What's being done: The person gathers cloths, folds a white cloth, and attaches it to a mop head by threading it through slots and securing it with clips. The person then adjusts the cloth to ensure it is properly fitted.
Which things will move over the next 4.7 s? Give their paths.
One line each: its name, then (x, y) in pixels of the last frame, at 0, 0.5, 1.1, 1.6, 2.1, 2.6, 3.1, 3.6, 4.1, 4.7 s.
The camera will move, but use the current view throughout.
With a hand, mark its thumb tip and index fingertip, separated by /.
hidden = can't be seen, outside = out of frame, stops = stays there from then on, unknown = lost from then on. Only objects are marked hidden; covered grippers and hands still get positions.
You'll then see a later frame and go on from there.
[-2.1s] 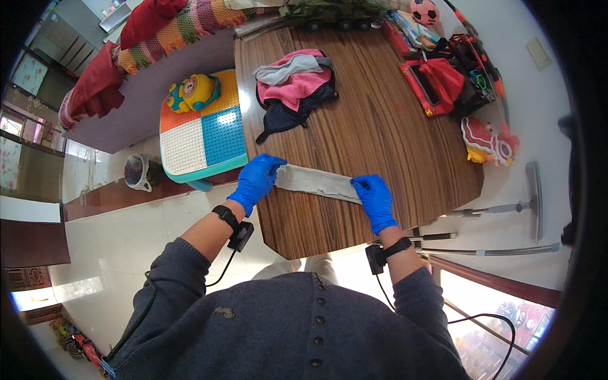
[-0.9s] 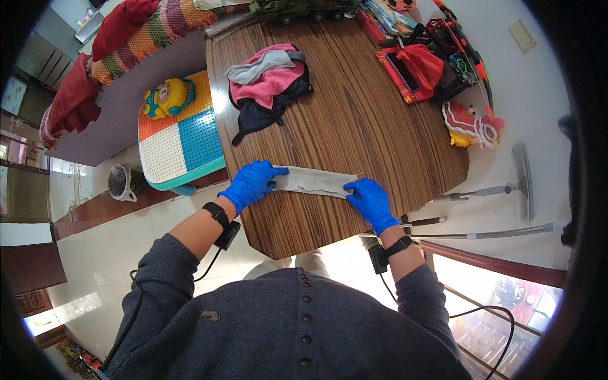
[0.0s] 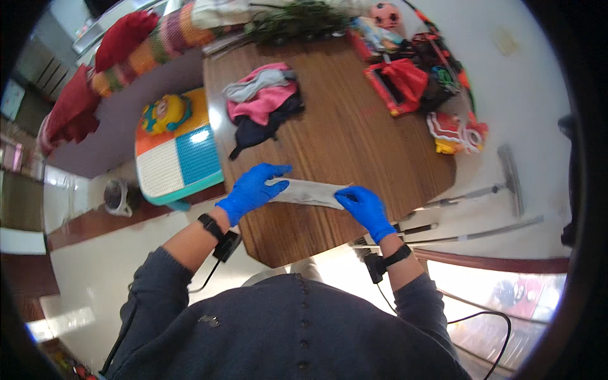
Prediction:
white flat mop with metal handle: (480, 235) (480, 235) (480, 235) (544, 222) (544, 197) (475, 150) (394, 130) (299, 131) (334, 141) (282, 163)
left hand: (282, 185)/(287, 167) (359, 246)/(389, 215) (436, 211)/(440, 170) (382, 177)/(380, 162) (394, 186)/(393, 171) (384, 196)/(388, 171) (362, 227)/(364, 215) (305, 231)/(312, 208) (261, 178)/(264, 162) (257, 164)/(253, 157)
right hand: (337, 200)/(338, 196) (348, 209)/(321, 177) (508, 207)/(519, 210) (533, 212)/(529, 200) (519, 190)/(509, 189) (434, 166)/(436, 148) (355, 190)/(356, 170) (297, 208)/(280, 179) (310, 209)/(294, 174) (280, 233)/(261, 204)

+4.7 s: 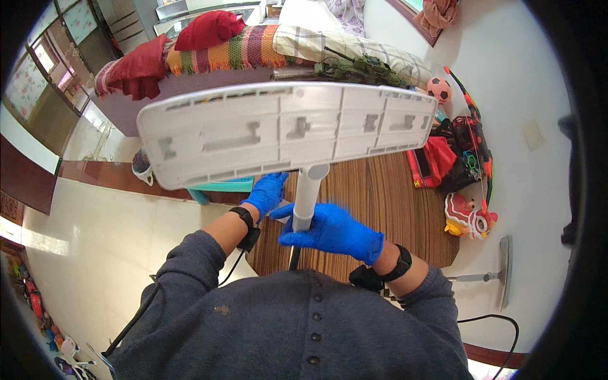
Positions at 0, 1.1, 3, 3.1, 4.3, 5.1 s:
beige-white cloth strip: (284, 213) (284, 213) (284, 213) (284, 213) (284, 213) (314, 222)
light gray terry cloth: hidden (340, 179) (340, 191) (340, 192) (337, 187) (322, 200)
left hand: (285, 187)/(283, 180) (325, 150)/(328, 150) (281, 163)/(292, 164) (282, 162)/(293, 163) (281, 167)/(282, 159) (276, 212)/(276, 206)
right hand: (284, 243)/(278, 216) (363, 170)/(352, 165) (381, 171)/(374, 177) (379, 171)/(373, 176) (384, 177)/(377, 182) (342, 239)/(347, 233)

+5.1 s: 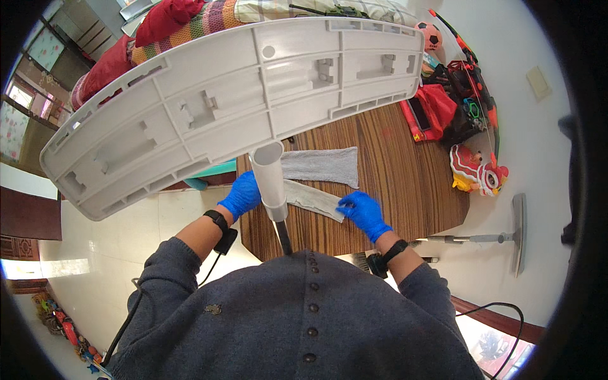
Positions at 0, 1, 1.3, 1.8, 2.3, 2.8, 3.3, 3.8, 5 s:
beige-white cloth strip: (304, 197) (347, 208) (362, 222) (398, 271) (377, 310) (285, 342) (278, 323) (216, 350) (171, 130)
left hand: (268, 188)/(267, 182) (298, 202)/(300, 195) (305, 198)/(316, 188) (224, 192)/(228, 179) (287, 314)/(315, 235) (257, 273)/(259, 238) (229, 264)/(248, 216) (151, 277)/(158, 242) (128, 101)/(127, 85)
right hand: (341, 207)/(346, 200) (387, 189)/(384, 188) (411, 197)/(409, 195) (462, 243)/(461, 219) (508, 313)/(512, 302) (551, 261)/(561, 219) (502, 151)/(492, 142) (490, 112)/(488, 111) (373, 67)/(367, 22)

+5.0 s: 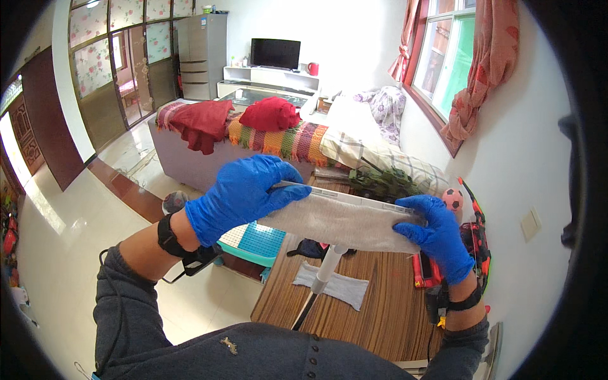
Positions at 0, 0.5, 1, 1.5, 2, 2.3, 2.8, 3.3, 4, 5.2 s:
beige-white cloth strip: (342, 222) (342, 225) (339, 213) (340, 210) (339, 211) (346, 211) (339, 208) (339, 211) (329, 205) (327, 204)
white flat mop with metal handle: (331, 260) (328, 261) (327, 256) (328, 256) (327, 256) (329, 256) (320, 253) (321, 254) (320, 250) (309, 251)
left hand: (300, 192)/(292, 180) (287, 213)/(292, 194) (293, 193)/(279, 182) (285, 196)/(304, 188) (297, 247)/(326, 188) (297, 237)/(324, 198) (292, 231)/(311, 193) (289, 231)/(313, 192) (284, 176)/(271, 169) (247, 166)/(252, 167)
right hand: (399, 225)/(405, 203) (396, 224)/(408, 205) (395, 213)/(405, 206) (395, 223)/(401, 189) (376, 253)/(380, 203) (384, 247)/(390, 197) (353, 256)/(374, 204) (397, 205)/(396, 200) (399, 199)/(396, 207) (360, 285)/(371, 286)

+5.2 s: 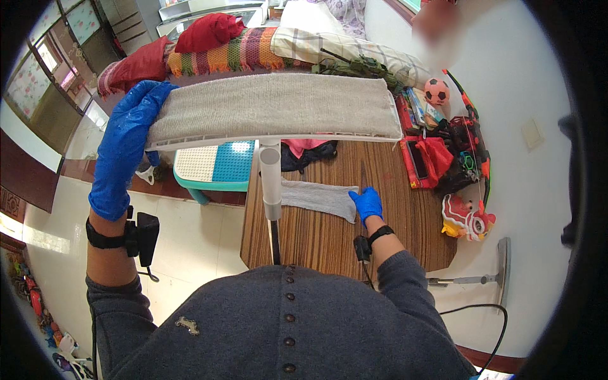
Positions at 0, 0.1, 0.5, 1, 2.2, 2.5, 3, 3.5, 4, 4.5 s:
beige-white cloth strip: (275, 106) (274, 106) (270, 109) (256, 103) hidden hidden hidden hidden hidden hidden
light gray terry cloth: (313, 197) (313, 196) (318, 195) hidden (213, 93) (198, 103) (257, 102) (253, 101) (241, 100) (248, 105)
left hand: (153, 94)/(167, 92) (154, 93)/(168, 92) (160, 91)/(179, 94) (157, 91)/(191, 84) (155, 112)/(172, 86) (166, 121)/(170, 83) (157, 108)/(173, 82) (155, 93)/(177, 92) (167, 100)/(181, 87) (173, 111)/(179, 64)
right hand: (349, 193)/(362, 192) (347, 194)/(364, 194) (355, 183)/(361, 181) (455, 159)/(447, 134) (361, 30)/(350, 40) (363, 56)/(367, 45) (374, 85)/(381, 48) (377, 91)/(380, 52) (381, 91)/(382, 56) (369, 155)/(369, 83)

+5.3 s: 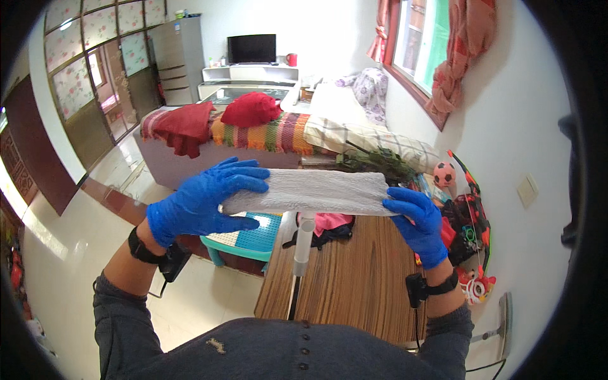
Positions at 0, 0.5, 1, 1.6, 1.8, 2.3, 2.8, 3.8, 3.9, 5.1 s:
light gray terry cloth: (309, 191) (304, 190) (308, 190) (308, 186) (340, 194) (345, 195) (350, 192) (352, 193) (352, 193) (347, 188)
left hand: (252, 217)/(265, 191) (247, 207)/(249, 194) (252, 218)/(260, 200) (257, 200)/(263, 142) (323, 215)/(338, 160) (337, 213)/(352, 182) (337, 209)/(344, 191) (339, 202)/(335, 190) (340, 203)/(336, 191) (327, 198)/(337, 179)
right hand: (393, 214)/(388, 202) (393, 214)/(392, 201) (397, 212)/(395, 197) (368, 210)/(363, 185) (369, 210)/(364, 186) (378, 215)/(380, 192) (371, 211)/(374, 188) (376, 211)/(377, 199) (376, 212)/(376, 201) (367, 200)/(369, 181)

